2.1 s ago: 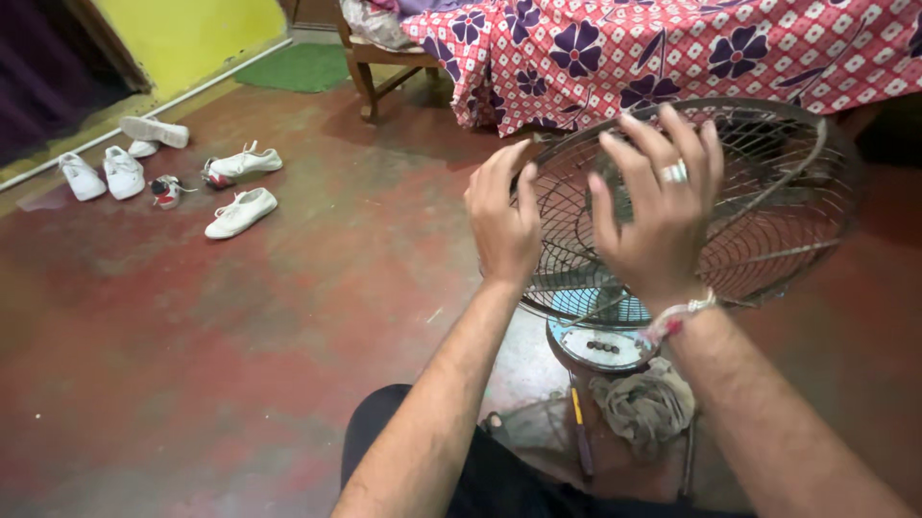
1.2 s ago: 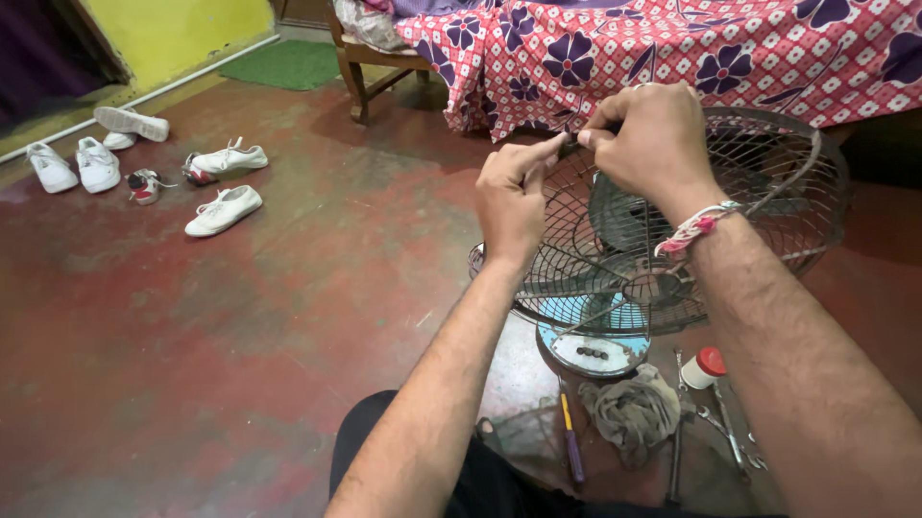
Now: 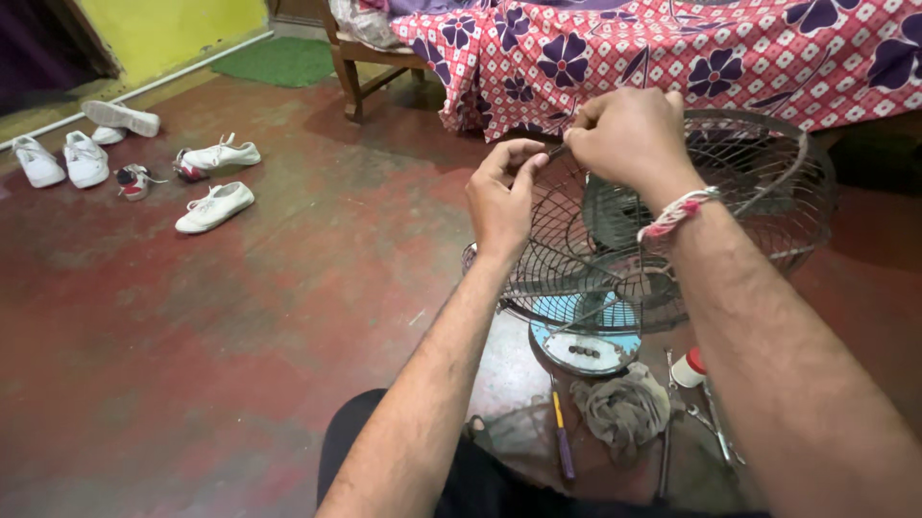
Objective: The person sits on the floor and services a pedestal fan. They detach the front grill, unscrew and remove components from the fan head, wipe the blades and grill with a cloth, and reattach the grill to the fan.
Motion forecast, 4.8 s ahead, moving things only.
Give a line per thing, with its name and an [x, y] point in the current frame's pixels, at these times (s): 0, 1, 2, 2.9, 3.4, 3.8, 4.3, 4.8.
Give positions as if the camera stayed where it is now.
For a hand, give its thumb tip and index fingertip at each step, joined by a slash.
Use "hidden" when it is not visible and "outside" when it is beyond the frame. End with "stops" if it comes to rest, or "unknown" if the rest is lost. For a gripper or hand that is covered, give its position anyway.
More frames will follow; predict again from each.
metal fan with wire grill and blue base: [651, 223] [643, 227] [645, 248] stops
left hand: [539, 155]/[539, 148] [539, 158]/[539, 153] [506, 316]/[506, 322] [501, 316]/[505, 312] [505, 311]/[507, 315] [504, 312]/[503, 324] [511, 310]/[503, 323] [511, 293]/[506, 335]
right hand: [568, 134]/[577, 137] [563, 136]/[579, 136] [513, 326]/[522, 313] [516, 320]/[524, 311] [517, 321]/[526, 313] [514, 323]/[524, 313] [515, 331]/[525, 312] [516, 336]/[526, 310]

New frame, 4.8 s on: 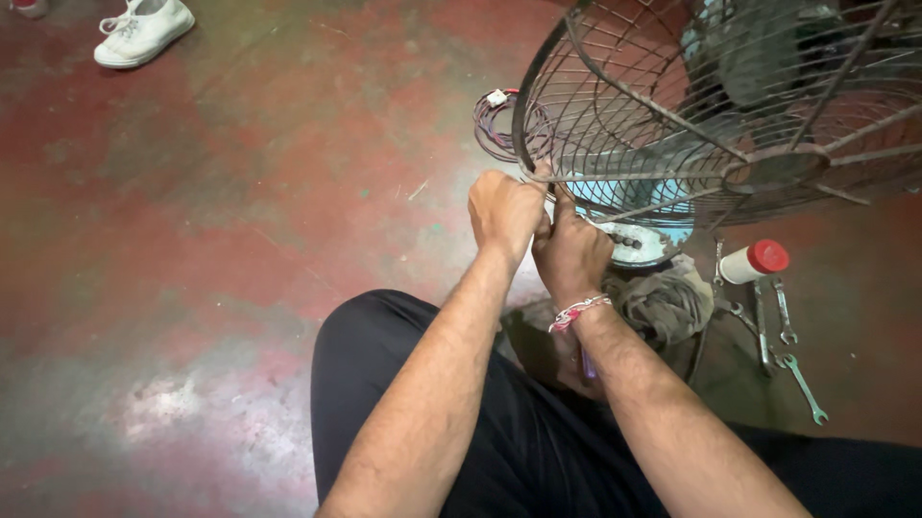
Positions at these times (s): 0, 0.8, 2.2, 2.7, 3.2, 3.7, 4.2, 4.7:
metal fan with wire grill and blue base: [746, 109] [749, 108] [749, 96] [753, 97] [753, 100] [744, 129] stops
small hammer with dark handle: [697, 353] [697, 353] [697, 353] [697, 353] [697, 353] [697, 353] [697, 353] [706, 376]
left hand: [548, 161]/[536, 217] [546, 167]/[534, 211] [532, 174]/[540, 174] [541, 175]/[544, 180] [529, 180]/[537, 177] [572, 241]/[550, 241] [635, 330]/[622, 303] [628, 322]/[618, 304]
right hand: [544, 215]/[560, 182] [542, 220]/[561, 178] [546, 213]/[566, 172] [543, 211]/[567, 174] [543, 227]/[569, 176] [585, 275]/[588, 267] [715, 317]/[733, 326] [693, 326]/[713, 331]

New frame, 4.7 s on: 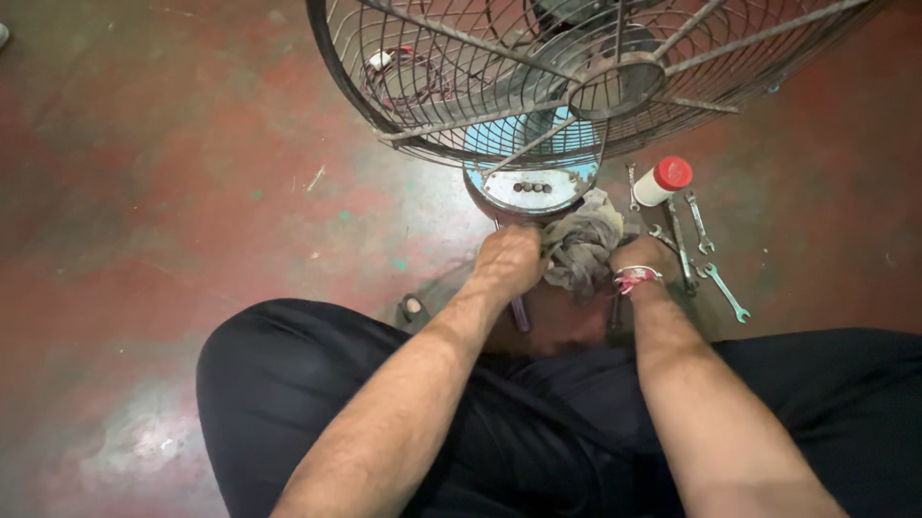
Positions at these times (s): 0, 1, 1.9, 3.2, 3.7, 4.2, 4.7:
metal fan with wire grill and blue base: [576, 55] [576, 55] [567, 18] [579, 17] [587, 27] stops
small hammer with dark handle: [618, 299] [400, 231] [375, 203] [378, 186] [527, 216] [658, 232] [641, 248]
left hand: [548, 263]/[536, 247] [365, 109]/[376, 111] [376, 78]/[369, 69] [373, 76]/[375, 73] [420, 163]/[428, 179] [562, 258]/[557, 228] [585, 296]/[584, 242]
right hand: [616, 252]/[636, 252] [433, 214]/[436, 214] [407, 191]/[410, 193] [425, 185]/[429, 176] [533, 216]/[544, 206] [634, 221]/[647, 228] [621, 243]/[638, 245]

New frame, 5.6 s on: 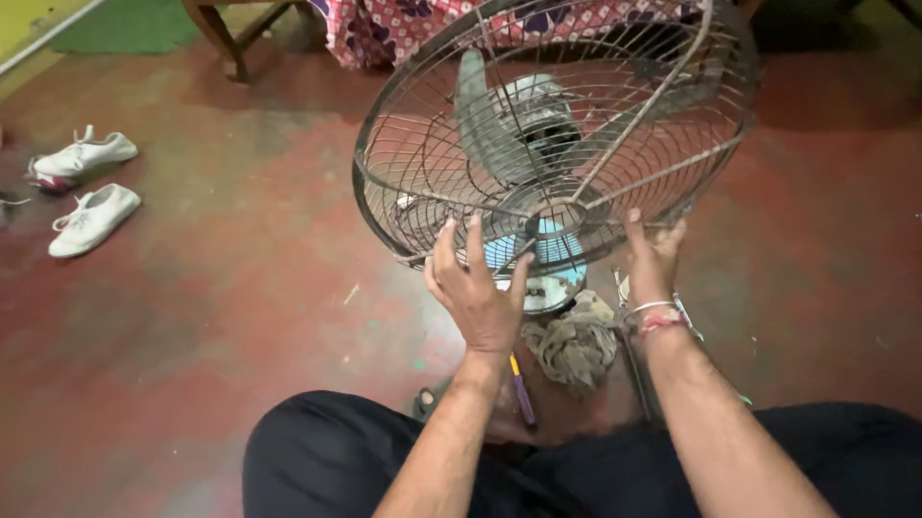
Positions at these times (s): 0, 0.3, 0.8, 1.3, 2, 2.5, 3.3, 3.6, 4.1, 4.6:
metal fan with wire grill and blue base: [550, 144] [553, 141] [533, 152] [528, 171] stops
dirty grey cloth: [572, 342] [572, 342] [572, 342] [569, 347] [563, 311] [595, 317] [581, 344] [601, 346] stops
left hand: [530, 258]/[475, 224] [517, 254]/[481, 217] [498, 253]/[458, 210] [511, 296]/[496, 274] [550, 287]/[539, 272] [565, 281]/[566, 277] [533, 365]/[518, 354] [537, 366]/[537, 369] [539, 369]/[539, 374] [534, 364]/[535, 364]
right hand: [633, 210]/[683, 197] [626, 219]/[670, 210] [602, 225]/[650, 219] [579, 356]/[584, 335] [568, 302]/[587, 270] [607, 302]/[617, 278] [586, 347]/[582, 320] [558, 373]/[555, 351] [571, 365]/[567, 348] [577, 344]/[571, 336]

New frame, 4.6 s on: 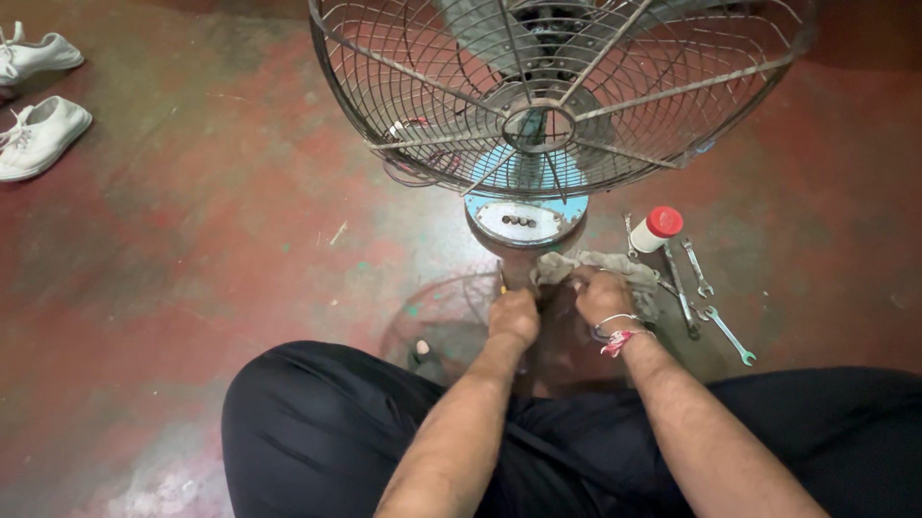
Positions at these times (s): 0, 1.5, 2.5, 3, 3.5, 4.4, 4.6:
metal fan with wire grill and blue base: [550, 69] [567, 14] [561, 23] stops
small dark piece of sandpaper: hidden [649, 161] [630, 154] [645, 132] [626, 153] [626, 129] [621, 125]
left hand: [530, 302]/[530, 302] [559, 165]/[541, 144] [552, 149]/[548, 137] stops
right hand: [578, 282]/[571, 274] [657, 180]/[659, 164] [643, 162]/[643, 152] [662, 151]/[656, 133] [636, 163]/[633, 143] [651, 153]/[645, 133] [650, 154]/[643, 131]

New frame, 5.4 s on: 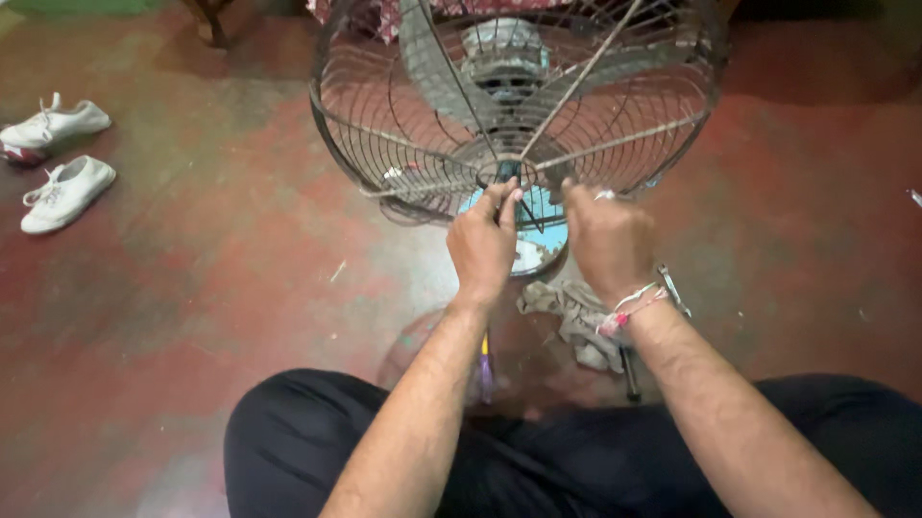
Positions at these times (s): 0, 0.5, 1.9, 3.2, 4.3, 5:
small dark piece of sandpaper: [558, 178] [563, 180] [641, 153] [637, 178] [633, 183] [631, 176]
left hand: [518, 190]/[513, 179] [518, 190]/[514, 181] [540, 197]/[529, 188] [546, 181]/[600, 141] stops
right hand: [572, 199]/[567, 182] [578, 204]/[575, 192] [662, 180]/[658, 166] [648, 185]/[650, 182] [648, 191]/[644, 182] [639, 190]/[643, 180]

